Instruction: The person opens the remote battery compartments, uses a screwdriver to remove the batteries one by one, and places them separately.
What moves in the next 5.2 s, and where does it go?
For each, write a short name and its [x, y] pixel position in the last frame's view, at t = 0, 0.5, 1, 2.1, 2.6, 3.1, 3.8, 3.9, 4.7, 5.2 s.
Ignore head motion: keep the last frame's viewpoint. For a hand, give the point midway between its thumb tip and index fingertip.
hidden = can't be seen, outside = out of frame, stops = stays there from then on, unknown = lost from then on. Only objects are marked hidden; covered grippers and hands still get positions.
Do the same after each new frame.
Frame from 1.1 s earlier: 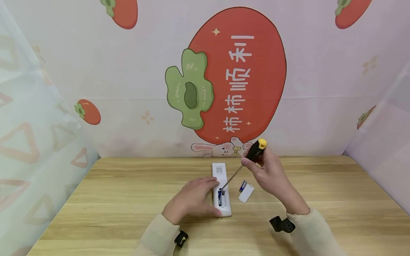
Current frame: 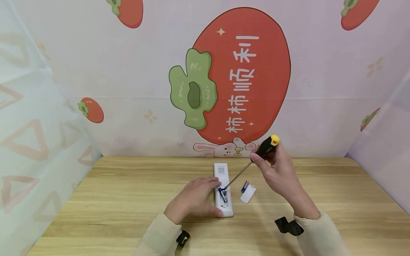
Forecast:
black and yellow screwdriver: [254, 160] [245, 173] [237, 180] [235, 183] [233, 184] [233, 183] [233, 184] [233, 183] [243, 175] [251, 169]
right hand: [252, 153] [238, 171] [231, 181] [227, 186] [224, 187] [225, 187] [224, 188] [225, 187] [235, 175] [244, 164]

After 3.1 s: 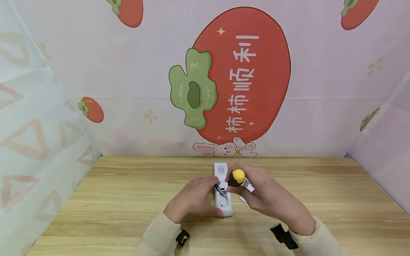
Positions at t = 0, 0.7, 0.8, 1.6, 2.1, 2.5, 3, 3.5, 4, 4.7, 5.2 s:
black and yellow screwdriver: [233, 183] [233, 183] [233, 183] [243, 174] [251, 169] [255, 171] [268, 166] [275, 168] [276, 171] [274, 179] [274, 181]
blue and black battery: [220, 191] hidden hidden hidden hidden hidden hidden hidden hidden [204, 224] [204, 224]
right hand: [225, 187] [224, 187] [225, 187] [235, 175] [244, 163] [251, 162] [268, 152] [277, 153] [280, 159] [277, 172] [278, 174]

